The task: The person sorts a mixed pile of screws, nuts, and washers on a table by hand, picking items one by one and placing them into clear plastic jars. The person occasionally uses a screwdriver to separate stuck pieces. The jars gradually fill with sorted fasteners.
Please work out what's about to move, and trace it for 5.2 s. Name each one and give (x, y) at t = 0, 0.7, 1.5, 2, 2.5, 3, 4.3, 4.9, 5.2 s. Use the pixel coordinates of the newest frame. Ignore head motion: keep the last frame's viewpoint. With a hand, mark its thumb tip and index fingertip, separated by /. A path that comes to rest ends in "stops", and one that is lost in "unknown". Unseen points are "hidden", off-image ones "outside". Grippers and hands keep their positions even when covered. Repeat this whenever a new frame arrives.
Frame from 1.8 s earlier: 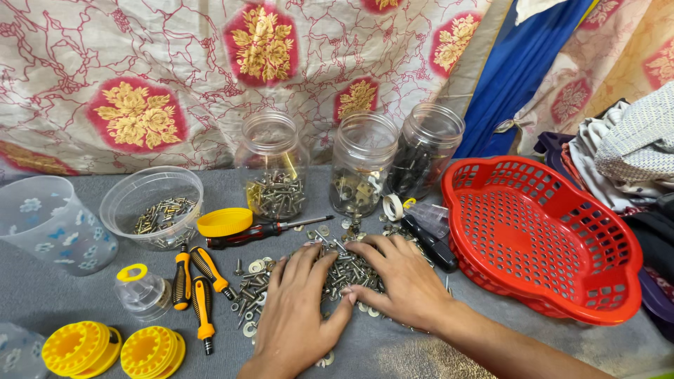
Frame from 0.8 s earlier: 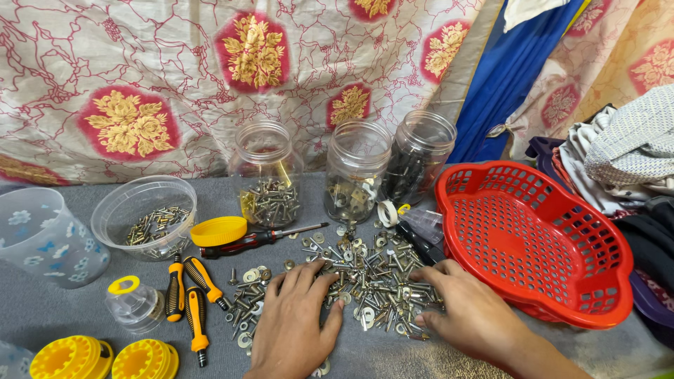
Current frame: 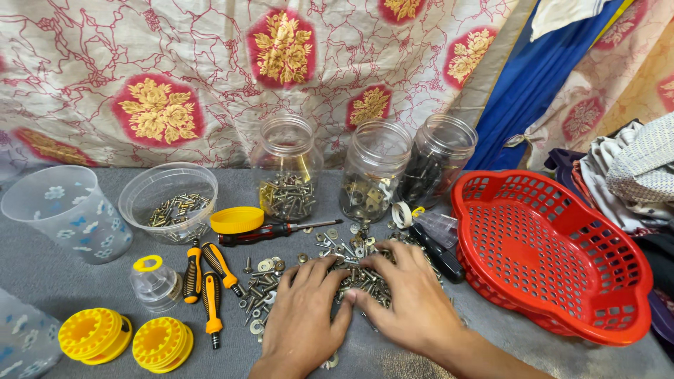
left hand: (350, 303)/(342, 272) (348, 299)/(342, 272) (350, 300)/(343, 273) (350, 300)/(343, 273) (348, 300)/(343, 272) (349, 298)/(343, 273) (337, 290)/(337, 266) (344, 290)/(339, 274) (351, 282)/(341, 275)
right hand: (356, 296)/(363, 263) (376, 285)/(384, 268) (370, 255)/(387, 245) (360, 272)/(365, 258) (369, 300)/(368, 267) (375, 290)/(381, 271) (364, 258)/(357, 248) (360, 269)/(359, 262) (369, 261)/(366, 251)

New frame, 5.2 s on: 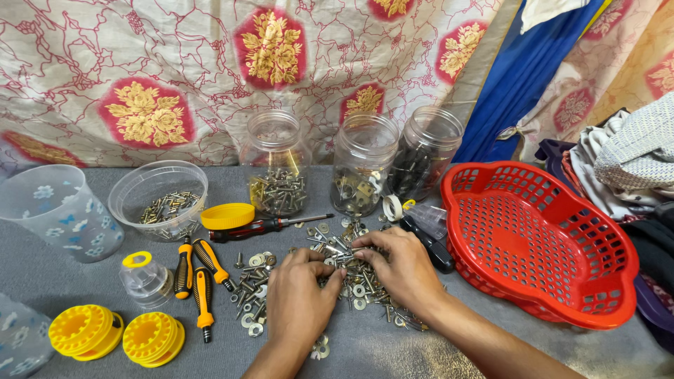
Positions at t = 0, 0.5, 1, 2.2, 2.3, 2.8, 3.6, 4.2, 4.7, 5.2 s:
pile of mixed screws, nuts and washers: (353, 278) (347, 279) (347, 279) (347, 279) (336, 270) (337, 276) (351, 274) (320, 270) (343, 269) (346, 275)
small silver screw: (356, 251) (348, 248) (326, 219) hidden hidden hidden hidden hidden hidden hidden
left hand: (342, 273)/(332, 266) (342, 258)/(338, 250) (313, 223)/(312, 214) (290, 264)/(281, 231) (298, 268)/(292, 237) (324, 291)/(310, 254) (323, 288)/(313, 263) (315, 272)/(299, 235) (323, 285)/(313, 266) (312, 279)/(309, 269)
right hand: (359, 252)/(356, 243) (358, 248)/(353, 242) (340, 231)/(335, 227) (314, 227)/(319, 214) (319, 270)/(326, 240) (348, 295)/(337, 264) (396, 299)/(399, 254) (316, 279)/(308, 238) (367, 278)/(369, 250) (377, 245)/(371, 220)

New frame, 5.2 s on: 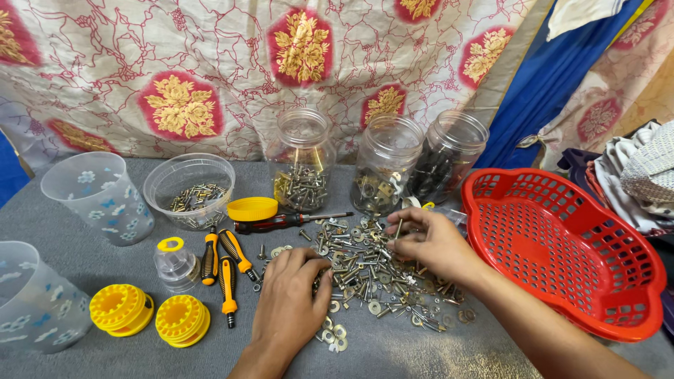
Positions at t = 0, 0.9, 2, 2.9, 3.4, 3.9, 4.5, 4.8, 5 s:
pile of mixed screws, nuts and washers: (366, 272) (366, 272) (366, 272) (366, 272) (336, 256) (349, 256) (366, 276) (358, 281) (355, 289)
long silver screw: (398, 230) (404, 254) (336, 185) hidden hidden hidden hidden hidden hidden
left hand: (328, 274)/(325, 265) (312, 278)/(317, 256) (316, 178)/(312, 159) (326, 247)/(321, 224) (318, 266)/(316, 230) (322, 268)/(317, 236) (299, 263)/(305, 238) (274, 259)/(271, 233) (273, 260)/(272, 234)
right hand: (391, 245)/(386, 220) (390, 258)/(393, 250) (342, 186)/(335, 186) (307, 109)/(310, 98) (339, 283)/(344, 250) (364, 265)/(366, 249) (357, 241)/(350, 227) (345, 245)/(323, 230) (342, 257)/(304, 242)

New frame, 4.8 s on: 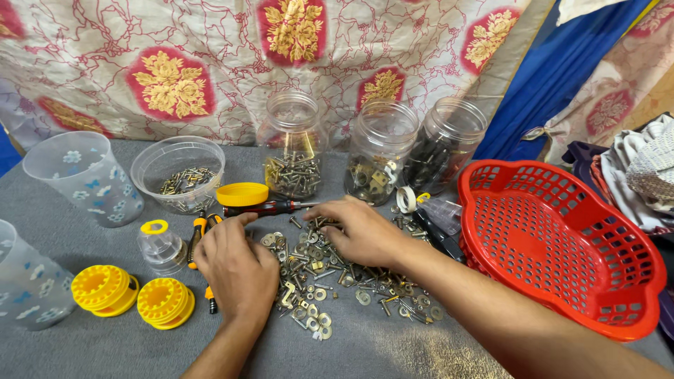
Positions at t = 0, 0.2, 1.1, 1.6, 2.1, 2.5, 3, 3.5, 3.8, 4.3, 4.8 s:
small bunch of silver bolts: (333, 228) (331, 231) (323, 243) (332, 243) (326, 249) (329, 215) (324, 227) (333, 239) (336, 243) (330, 249) (340, 250)
silver bolt: hidden hidden hidden hidden (297, 224) (300, 229) (309, 221) (309, 232) (315, 236) (320, 226) hidden
left hand: (256, 243)/(253, 217) (254, 244)/(253, 218) (260, 252)/(259, 244) (265, 248)/(260, 242) (297, 235)/(293, 230) (297, 239)/(296, 235) (301, 232)/(302, 226) (302, 236)/(308, 233) (307, 236)/(311, 234) (314, 231)/(316, 228) (335, 238)/(328, 226)
right hand: (328, 231)/(307, 216) (326, 244)/(289, 227) (331, 252)/(329, 239) (343, 249)/(341, 237) (332, 256)/(333, 244) (325, 227)/(335, 221) (329, 226)/(325, 221) (339, 226)/(328, 230) (343, 228)/(328, 232) (338, 229)/(321, 233) (340, 210)/(319, 225)

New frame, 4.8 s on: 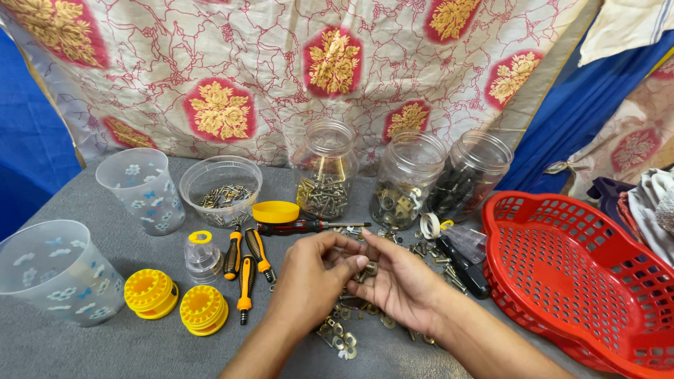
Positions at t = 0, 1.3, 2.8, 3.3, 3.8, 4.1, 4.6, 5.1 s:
pile of mixed screws, nuts and washers: (358, 299) (346, 291) (369, 292) stops
bunch of long steel bolts: hidden hidden (364, 236) (370, 248) (391, 244) (408, 243) (449, 284) (443, 274)
left hand: (362, 260)/(356, 248) (317, 289)/(305, 260) (317, 289)/(305, 261) (308, 287)/(303, 265) (311, 290)/(307, 273) (349, 268)/(350, 257) (362, 250)/(364, 249) (369, 252)/(370, 249)
right hand: (368, 233)/(347, 246) (369, 254)/(368, 230) (374, 241)/(370, 230) (372, 259)/(380, 250) (392, 247)/(390, 243) (415, 252)/(402, 237) (442, 267)/(439, 267) (422, 269)/(421, 268)

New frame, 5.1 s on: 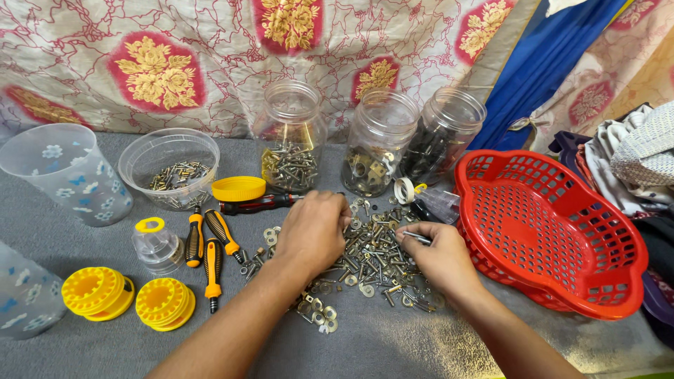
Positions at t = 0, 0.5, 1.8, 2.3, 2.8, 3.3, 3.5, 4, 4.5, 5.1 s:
pile of mixed screws, nuts and washers: (363, 261) (363, 261) (363, 261) (363, 261) (363, 261) (363, 261) (363, 261) (309, 253) (335, 239) (364, 230)
bunch of long steel bolts: (417, 237) (428, 242) (352, 241) (325, 96) (266, 81) hidden hidden hidden hidden hidden
left hand: (342, 223)/(342, 219) (338, 238)/(349, 242) (348, 238)/(352, 239) (286, 259)/(279, 254) (279, 272)/(278, 268) (299, 274)/(298, 266) (307, 285)/(304, 251) (313, 293)/(304, 246) (323, 290)/(306, 232) (331, 289)/(310, 234)
right hand: (396, 234)/(395, 233) (410, 236)/(412, 242) (355, 247)/(336, 236) (328, 57)/(316, 71) (267, 97)/(262, 95) (313, 94)/(310, 87) (345, 208)/(356, 199) (341, 270)/(359, 232) (346, 278)/(359, 234) (375, 255)/(379, 232)

